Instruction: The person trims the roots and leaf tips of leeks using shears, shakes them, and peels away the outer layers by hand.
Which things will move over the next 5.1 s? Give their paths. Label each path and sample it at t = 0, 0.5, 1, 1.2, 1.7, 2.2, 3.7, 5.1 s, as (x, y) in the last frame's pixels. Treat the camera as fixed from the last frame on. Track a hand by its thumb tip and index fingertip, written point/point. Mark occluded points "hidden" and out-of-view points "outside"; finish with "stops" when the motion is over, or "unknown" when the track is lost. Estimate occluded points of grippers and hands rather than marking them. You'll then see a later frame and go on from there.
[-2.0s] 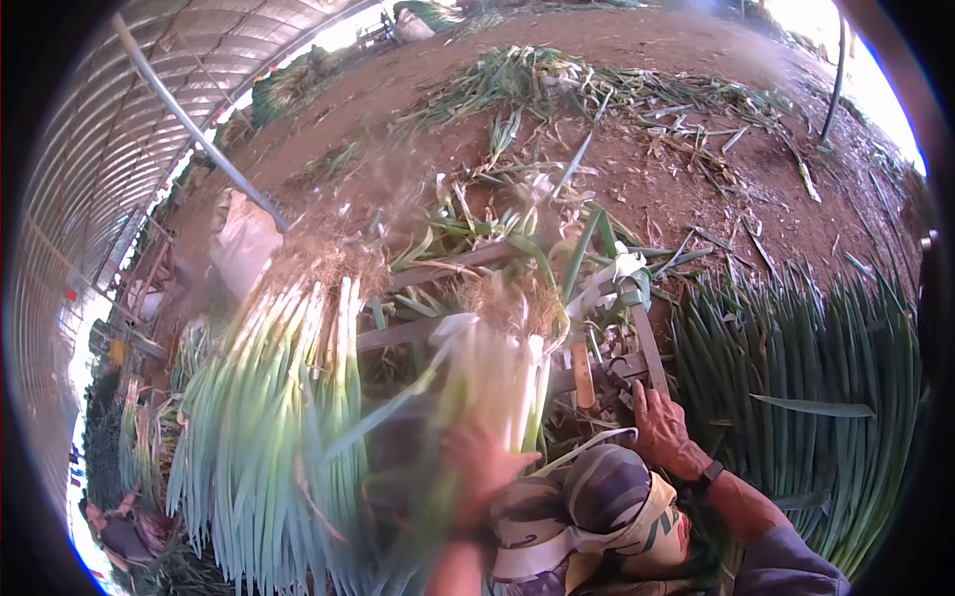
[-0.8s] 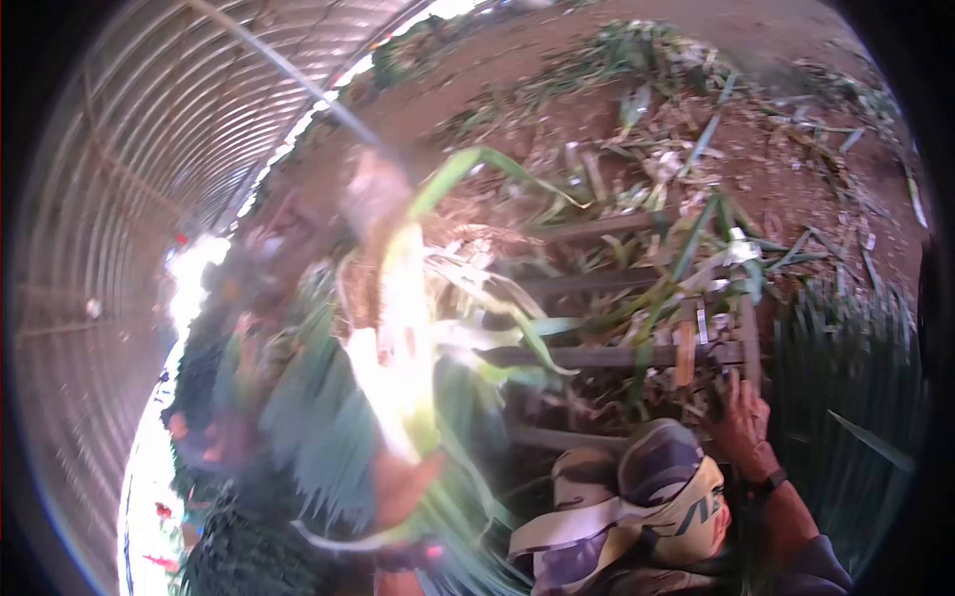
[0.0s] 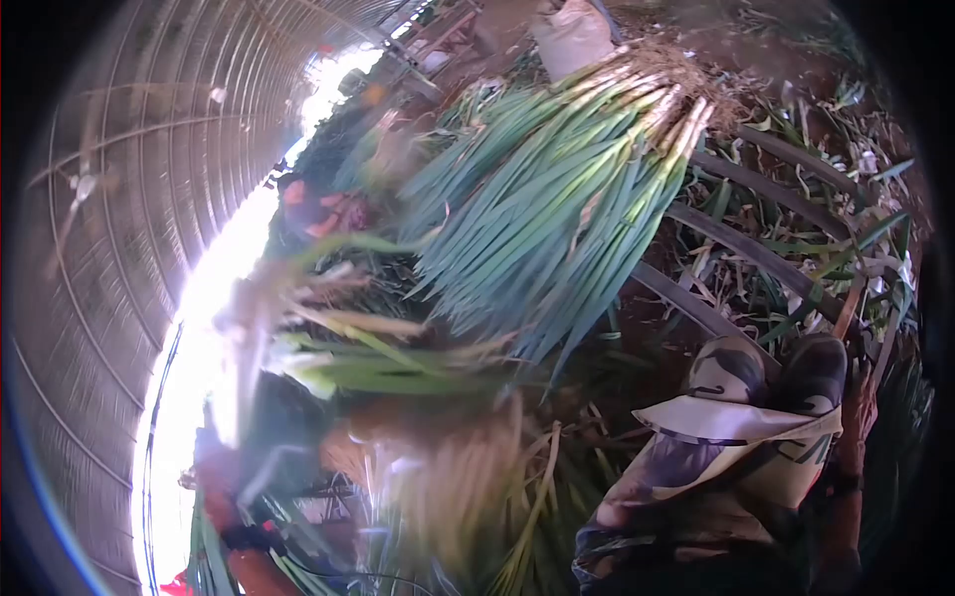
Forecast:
bunch of peeled leeks: (228, 425) (383, 528) hidden hidden hidden hidden hidden hidden
small bunch of leeks: (664, 186) (664, 186) (664, 186) (664, 186) (664, 186) (666, 166) (776, 257) (776, 257)
small bunch of leeks: hidden hidden hidden hidden hidden hidden (674, 178) (740, 229)
left hand: (241, 450)/(209, 418) (429, 542)/(399, 532) (463, 401)/(423, 376) (555, 301)/(515, 254) (685, 202)/(657, 158) (671, 173)/(656, 140) (675, 157)/(663, 144) (734, 267)/(707, 258)
right hand: (852, 385)/(871, 361) (863, 385)/(872, 362) (836, 396)/(872, 366) stops

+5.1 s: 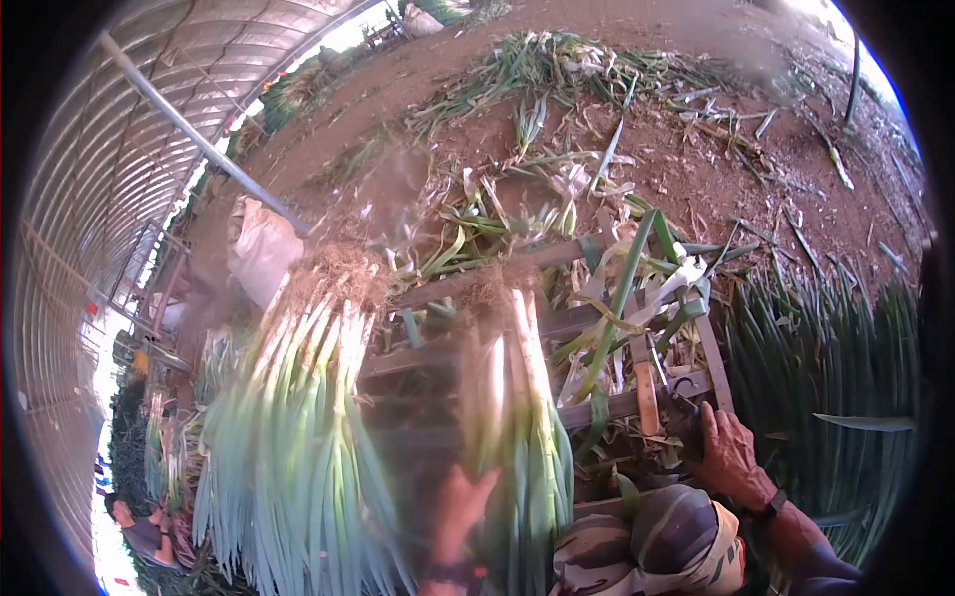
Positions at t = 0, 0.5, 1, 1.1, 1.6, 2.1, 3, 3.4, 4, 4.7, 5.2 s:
dark shears with hose: (682, 417) (705, 425) (634, 444) (631, 444) (627, 444) (617, 460) (564, 408) (539, 363) (627, 439) (577, 488) (573, 412)
small bunch of leeks: (537, 417) (537, 417) (537, 417) (537, 417) (537, 417) (532, 419) (529, 410) (527, 404) (555, 407) (540, 420) (544, 414)
small bunch of leeks: (477, 425) (441, 434) (449, 422) (449, 420) (435, 422) (436, 432) stops
left hand: (495, 473)/(466, 474) (461, 470)/(428, 463) (469, 445)/(445, 430) (462, 442)/(441, 430) (442, 443)/(421, 432) (543, 454)/(518, 431) (546, 439)/(529, 440) (544, 437)/(528, 438) (582, 447)/(562, 434) (515, 470)/(496, 457) (502, 442)/(490, 424)
right hand: (690, 461)/(710, 404) (702, 481)/(713, 420) (646, 507)/(652, 448) (639, 509)/(647, 445) (638, 510)/(643, 449) (634, 512)/(643, 460) (577, 450)/(565, 390) (558, 408)/(549, 355) (656, 502)/(651, 433) (598, 541)/(621, 487) (595, 455)/(591, 403)

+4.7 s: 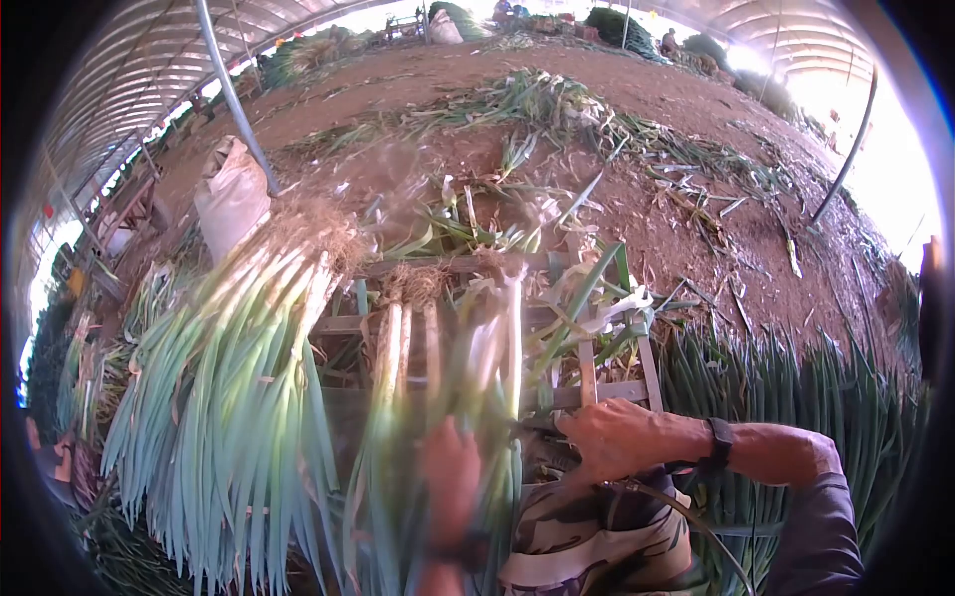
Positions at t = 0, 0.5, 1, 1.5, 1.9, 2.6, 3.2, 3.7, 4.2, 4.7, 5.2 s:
dark shears with hose: (543, 438) (537, 379) (548, 371) (563, 402) (554, 424) (522, 347) (565, 442) (539, 393) (528, 330) (587, 401) (559, 416)
small bunch of leeks: (489, 399) (497, 391) (490, 381) (469, 387) (478, 383) (472, 385) (481, 393) (481, 390) (491, 375) (545, 361) (508, 388)
left hand: (466, 437)/(450, 421) (460, 405)/(451, 386) (472, 410)/(460, 403) (448, 413)/(433, 401) (507, 429)/(480, 399) (491, 413)/(471, 409) (513, 418)/(489, 426) (513, 423)/(482, 417) (504, 422)/(485, 408) (500, 411)/(477, 396) (507, 440)/(485, 425)
right hand: (565, 486)/(583, 441) (556, 415)/(553, 373) (566, 419)/(564, 376) (580, 444)/(590, 407) (578, 463)/(591, 427) (533, 373)/(545, 348) (590, 473)/(599, 442) (561, 426)/(568, 397) (540, 372)/(548, 360) (612, 441)/(620, 416) (579, 461)/(586, 420)

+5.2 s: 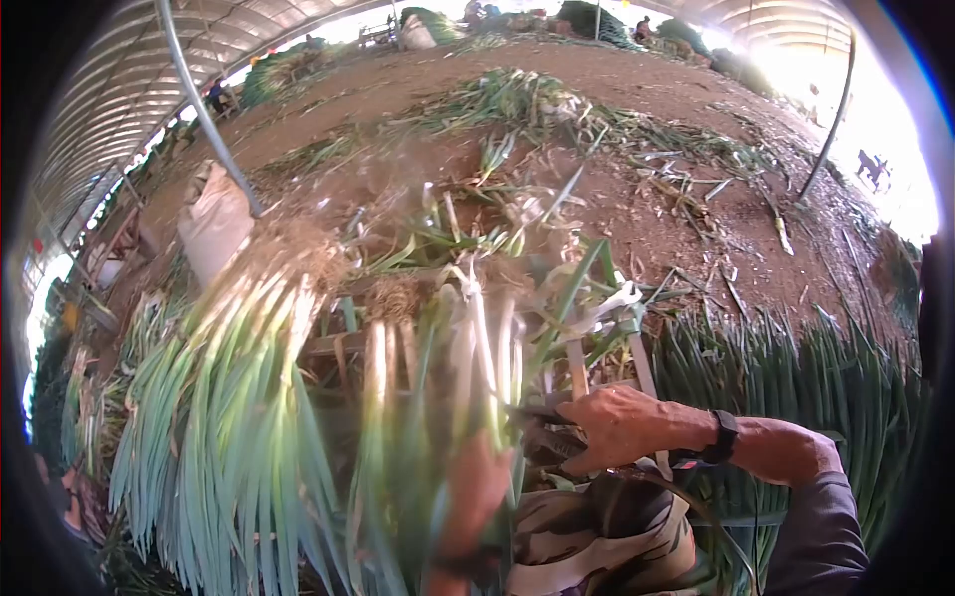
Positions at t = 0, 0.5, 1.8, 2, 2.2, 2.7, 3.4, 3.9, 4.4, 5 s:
dark shears with hose: (546, 429) (495, 476) (443, 398) (448, 397) (469, 417) (488, 424) (427, 457) (419, 398) (438, 415) (488, 418)
small bunch of leeks: (486, 410) (469, 430) stops
small bunch of leeks: (376, 414) (376, 414) (376, 414) (376, 414) (376, 414) (376, 414) (374, 426) (377, 417) (374, 409) (411, 430)
single leek: (415, 402) (414, 432) (414, 417) (412, 416) (412, 419) (433, 432) (404, 434) stops
left hand: (500, 451)/(477, 437) (451, 481)/(440, 467) (436, 464)/(417, 449) (432, 453)/(408, 434) (434, 448)/(409, 434) (446, 464)/(426, 444) (377, 461)/(369, 450) (397, 451)/(383, 443) (392, 449)/(373, 434) (432, 472)/(405, 442)
right hand: (569, 473)/(575, 430) (528, 509)/(522, 476) (463, 424)/(479, 395) (468, 424)/(481, 398) (498, 453)/(505, 421) (512, 462)/(511, 424) (458, 490)/(464, 461) (444, 428)/(432, 389) (461, 456)/(460, 419) (513, 457)/(516, 417)

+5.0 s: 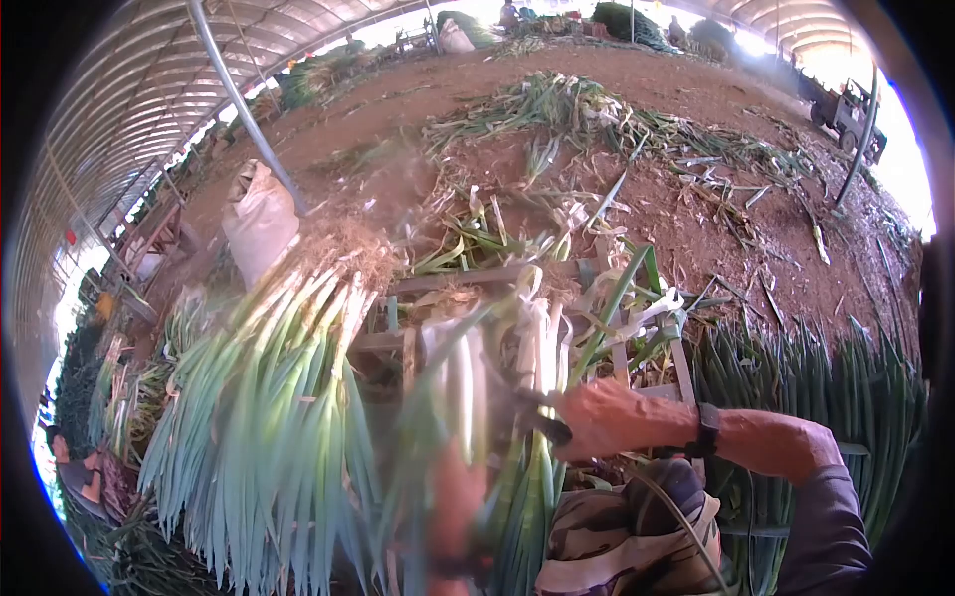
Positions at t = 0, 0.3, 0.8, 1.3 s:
dark shears with hose: (537, 414) (512, 430) (499, 470) (478, 476)
small bunch of leeks: (460, 425) (467, 438) (455, 443) (455, 443)
long outer leek leaf: (440, 355) (440, 389) (416, 360) (337, 296)
left hand: (475, 467)/(452, 437) (506, 487)/(484, 457) (442, 451)/(417, 439) (346, 344)/(329, 320)
right hand: (560, 453)/(564, 415) (537, 469)/(542, 426) (534, 503)/(541, 467) (509, 509)/(517, 482)

